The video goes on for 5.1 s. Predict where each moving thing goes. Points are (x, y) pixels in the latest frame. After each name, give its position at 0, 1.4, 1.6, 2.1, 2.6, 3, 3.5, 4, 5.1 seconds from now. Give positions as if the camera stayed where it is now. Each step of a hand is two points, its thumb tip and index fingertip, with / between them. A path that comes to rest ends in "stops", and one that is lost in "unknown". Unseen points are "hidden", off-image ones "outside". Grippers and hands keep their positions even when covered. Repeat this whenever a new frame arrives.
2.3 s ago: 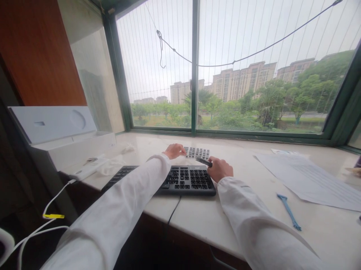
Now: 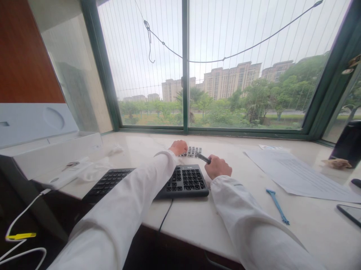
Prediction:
black pen-shaped prying tool: (204, 158) (214, 148) (191, 153) (171, 159) (172, 160) (175, 158) (170, 159) (157, 168) (168, 158)
left hand: (186, 152)/(187, 152) (158, 192)/(158, 186) stops
right hand: (209, 165)/(208, 162) (201, 146)/(203, 153) (179, 148)/(181, 160) (160, 158)/(166, 169) (160, 158)/(166, 171) (164, 158)/(168, 169) (158, 159)/(165, 170) (144, 169)/(154, 180) (156, 157)/(163, 168)

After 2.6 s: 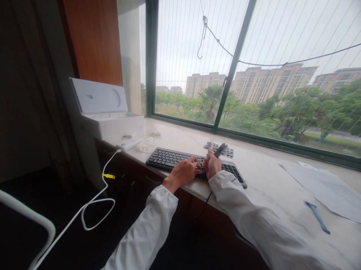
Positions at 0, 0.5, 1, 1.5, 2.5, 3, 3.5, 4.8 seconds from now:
black pen-shaped prying tool: (219, 151) (220, 151) (216, 150) (210, 154) (219, 149) (226, 145) (240, 143) (230, 153)
small black keycap: hidden hidden hidden hidden hidden hidden (201, 168) (206, 147)
left hand: (202, 172)/(199, 170) (202, 172)/(199, 169) (202, 172)/(199, 168) (200, 172)/(199, 170) (203, 172)/(201, 169) (204, 174)/(205, 170) (201, 170)/(201, 166) (205, 148)/(204, 146)
right hand: (208, 147)/(212, 159) (208, 148)/(212, 158) (205, 148)/(209, 158) (199, 152)/(203, 162) (209, 146)/(210, 156) (217, 142)/(216, 153) (228, 140)/(223, 149) (236, 157)/(235, 160)

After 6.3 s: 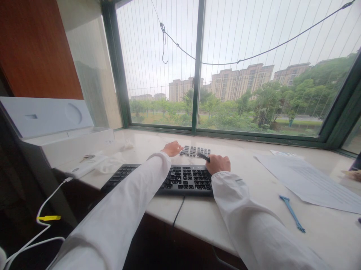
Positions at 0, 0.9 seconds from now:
left hand: (184, 147)/(181, 150) (159, 170)/(159, 170)

